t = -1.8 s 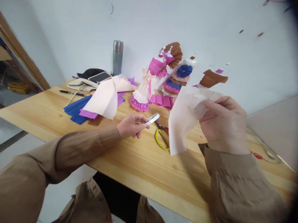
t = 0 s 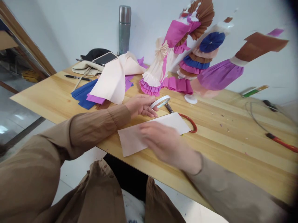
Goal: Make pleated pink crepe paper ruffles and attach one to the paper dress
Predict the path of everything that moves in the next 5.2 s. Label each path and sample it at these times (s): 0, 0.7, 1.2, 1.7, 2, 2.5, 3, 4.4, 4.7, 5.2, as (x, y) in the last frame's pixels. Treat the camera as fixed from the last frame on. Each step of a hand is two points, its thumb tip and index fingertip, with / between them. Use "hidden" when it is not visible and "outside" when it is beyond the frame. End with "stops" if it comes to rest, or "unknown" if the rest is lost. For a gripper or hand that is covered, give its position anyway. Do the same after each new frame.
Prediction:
pale pink crepe paper strip: (154, 129) (164, 126) (212, 137) (198, 137) (192, 138) (188, 139) (183, 126) (169, 129) (165, 130) (163, 130)
roll of white double-sided tape: (160, 102) (164, 103) (161, 101) (161, 103) (163, 103) (164, 106) (164, 107) (162, 104) stops
left hand: (157, 97)/(158, 106) (157, 106)/(156, 106) (159, 104)/(157, 106) (159, 108)/(157, 107) (159, 107)/(158, 107) (160, 111)/(161, 111) (158, 111)/(160, 110) (160, 117)/(163, 116) (161, 116)/(162, 116) (161, 116)/(159, 116)
right hand: (146, 136)/(139, 139) (146, 134)/(131, 126) (212, 91)/(211, 93) unknown

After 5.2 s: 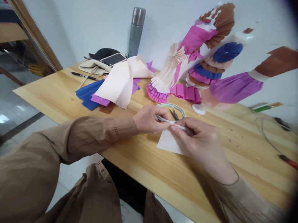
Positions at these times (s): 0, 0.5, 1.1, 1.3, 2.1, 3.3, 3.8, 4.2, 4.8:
pale pink crepe paper strip: (170, 142) (168, 137) (169, 139) (170, 139) (174, 140) (175, 140) (177, 141) (175, 138) (174, 138)
roll of white double-sided tape: (170, 113) (166, 108) (168, 109) (169, 109) stops
left hand: (170, 125)/(167, 126) (165, 120)/(164, 123) (169, 119)/(167, 124) (170, 120)/(168, 124) (171, 122)/(169, 126) (171, 122)/(167, 126) (171, 124)/(166, 127) (168, 120)/(164, 124) (170, 121)/(165, 125)
right hand: (172, 125)/(175, 133) (173, 126)/(178, 135) (174, 125)/(175, 128) (174, 125)/(177, 128) (175, 124)/(183, 129) (175, 125)/(180, 130) (174, 125)/(181, 128) (177, 124)/(183, 126) (178, 125)/(179, 130)

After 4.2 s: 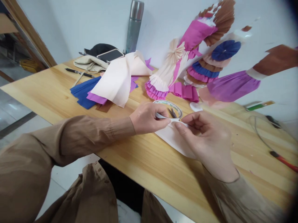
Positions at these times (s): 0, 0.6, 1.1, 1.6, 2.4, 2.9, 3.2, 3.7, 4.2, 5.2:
pale pink crepe paper strip: (174, 137) (173, 138) (175, 139) (182, 140) (189, 134) (177, 142) (174, 137) stops
roll of white double-sided tape: (168, 110) (168, 110) (168, 111) (174, 111) (188, 96) (171, 113) (169, 109) stops
left hand: (167, 119)/(163, 123) (169, 120)/(164, 124) (170, 121)/(164, 124) (172, 121)/(174, 113) (173, 124)/(165, 128) (171, 119)/(156, 126) (165, 114)/(156, 121) (166, 116)/(154, 123) (167, 116)/(154, 122) (169, 116)/(156, 123)
right hand: (176, 123)/(181, 125) (177, 124)/(178, 129) (174, 123)/(178, 128) (174, 120)/(174, 122) (193, 110)/(197, 110) (172, 125)/(170, 126) (175, 123)/(174, 117) (174, 122)/(178, 129) (175, 122)/(176, 127) (178, 121)/(181, 127)

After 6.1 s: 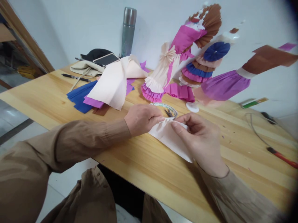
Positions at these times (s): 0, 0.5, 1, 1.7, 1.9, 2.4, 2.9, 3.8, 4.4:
left hand: (166, 118)/(151, 125) (168, 120)/(156, 126) (162, 116)/(153, 123) (165, 118)/(156, 126) (165, 119)/(157, 125) (167, 120)/(159, 125) (164, 118)/(157, 126) (165, 118)/(152, 125) (166, 120)/(159, 126)
right hand: (172, 123)/(174, 127) (168, 123)/(179, 129) (169, 123)/(178, 127) (172, 123)/(176, 127) (171, 123)/(177, 127) (170, 122)/(178, 126) (173, 123)/(182, 121) (174, 123)/(174, 124) (172, 122)/(179, 127)

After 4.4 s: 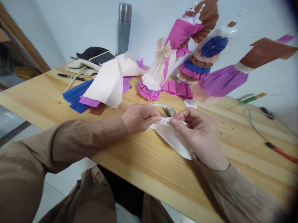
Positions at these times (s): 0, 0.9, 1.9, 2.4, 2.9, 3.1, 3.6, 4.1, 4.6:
pale pink crepe paper strip: (172, 136) (173, 137) (157, 168) (165, 171) (164, 172) (163, 172) (163, 172) (151, 169) (153, 167)
roll of white double-sided tape: (163, 111) (164, 109) (173, 112) (169, 111) (169, 112) (168, 113) (168, 112) (168, 115) (166, 107)
left hand: (163, 118)/(157, 124) (160, 115)/(154, 122) (162, 115)/(157, 124) (167, 124)/(163, 126) (168, 129)/(161, 128) (164, 125)/(157, 129) (164, 125)/(159, 128) (167, 127)/(159, 131) (164, 117)/(161, 121)
right hand: (169, 120)/(176, 124) (169, 122)/(176, 128) (183, 129)/(175, 126) (176, 126)/(174, 126) (176, 127)/(172, 125) (173, 128)/(170, 129) (173, 129)/(171, 131) (176, 129)/(170, 130) (169, 130)/(171, 133)

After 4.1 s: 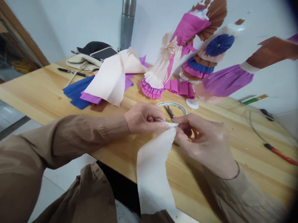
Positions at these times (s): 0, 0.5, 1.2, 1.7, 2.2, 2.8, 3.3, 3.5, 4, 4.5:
pale pink crepe paper strip: (153, 167) (155, 165) (149, 166) (148, 172) (148, 172) (149, 171) (151, 170) (152, 169) (152, 170) (150, 179)
roll of white double-sided tape: (171, 113) (169, 105) (173, 111) (172, 110) (172, 111) (171, 110) (170, 109) (168, 108) (168, 109) (184, 122)
left hand: (169, 126)/(161, 129) (167, 115)/(164, 119) (170, 121)/(165, 125) (169, 123)/(163, 128) (170, 125)/(162, 129) (172, 123)/(164, 127) (170, 122)/(162, 127) (170, 119)/(161, 125) (167, 120)/(159, 126) (170, 134)/(165, 136)
right hand: (179, 128)/(173, 128) (172, 128)/(174, 132) (185, 121)/(179, 116) (176, 126)/(175, 129) (179, 129)/(176, 132) (177, 126)/(176, 126) (180, 126)/(175, 119) (175, 124)/(178, 121) (177, 124)/(179, 130) (210, 109)/(215, 110)

